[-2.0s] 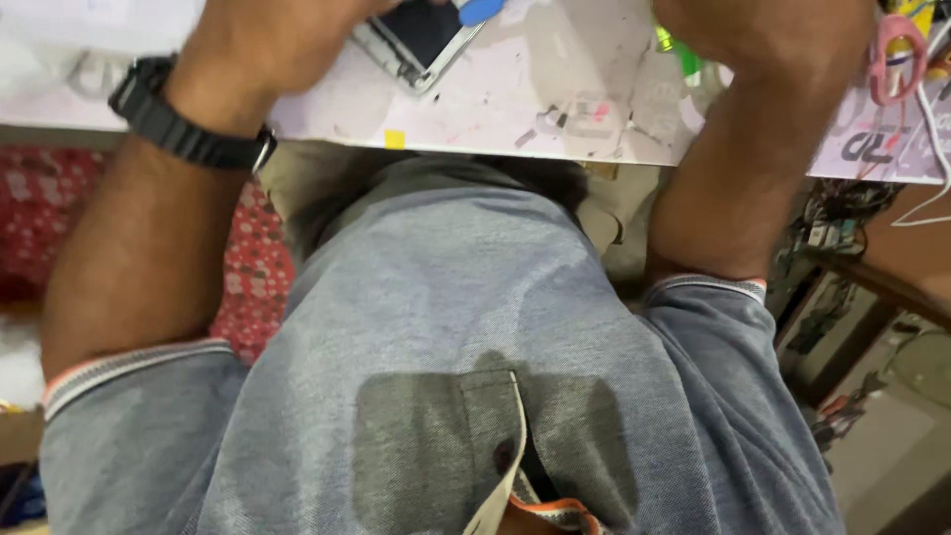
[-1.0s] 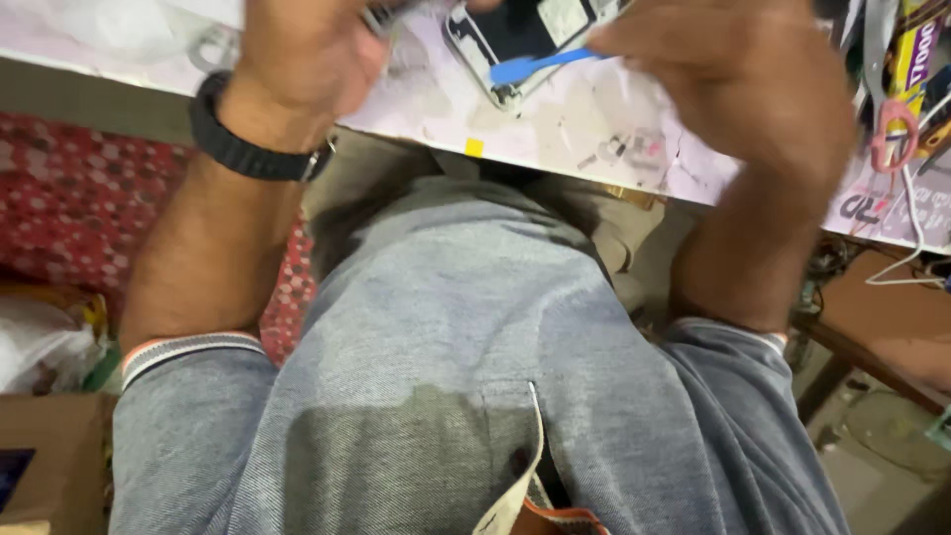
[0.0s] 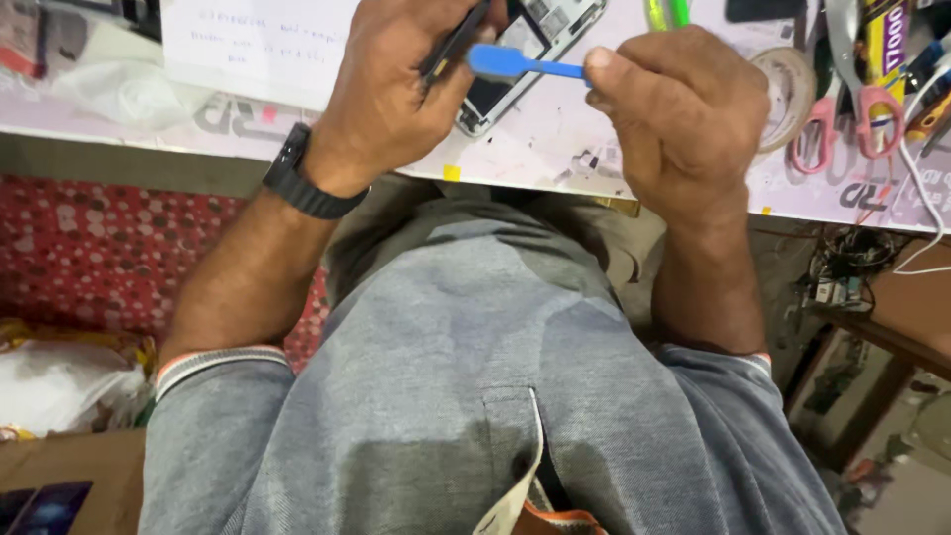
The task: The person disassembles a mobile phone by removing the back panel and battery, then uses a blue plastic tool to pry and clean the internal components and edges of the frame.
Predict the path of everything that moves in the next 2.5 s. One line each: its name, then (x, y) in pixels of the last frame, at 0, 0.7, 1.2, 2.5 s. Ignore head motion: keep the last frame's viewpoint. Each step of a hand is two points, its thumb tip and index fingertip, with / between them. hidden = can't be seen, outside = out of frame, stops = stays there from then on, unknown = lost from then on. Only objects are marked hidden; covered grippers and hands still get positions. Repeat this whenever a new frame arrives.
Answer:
black phone battery: (455, 42) (513, 25) (502, 25) (490, 44)
blue plastic brush tool: (535, 65) (508, 55) (488, 63) (548, 50)
left hand: (469, 42)/(492, 3) (494, 50)/(526, 11) (493, 37)/(512, 22) (491, 53)/outside
right hand: (605, 65)/(591, 54) (581, 30)/(567, 33) (599, 36)/(576, 37) (622, 33)/(612, 16)

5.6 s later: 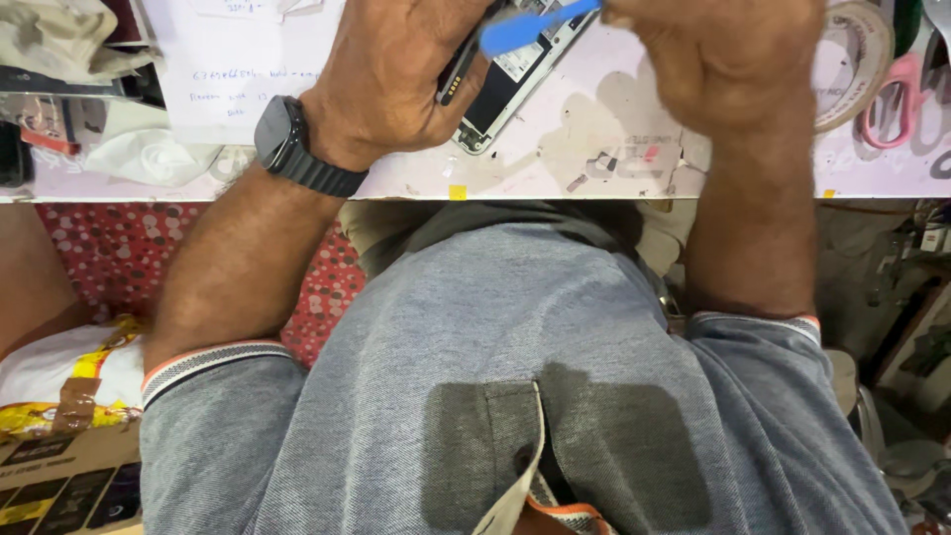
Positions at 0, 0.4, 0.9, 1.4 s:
blue plastic brush tool: (544, 21) (535, 30) (492, 81) (510, 37)
left hand: (464, 52)/outside (461, 51)/outside (484, 48)/outside unknown
right hand: (625, 10)/(610, 11) (625, 26)/(607, 4) (577, 36)/(550, 34) (575, 37)/(555, 45)

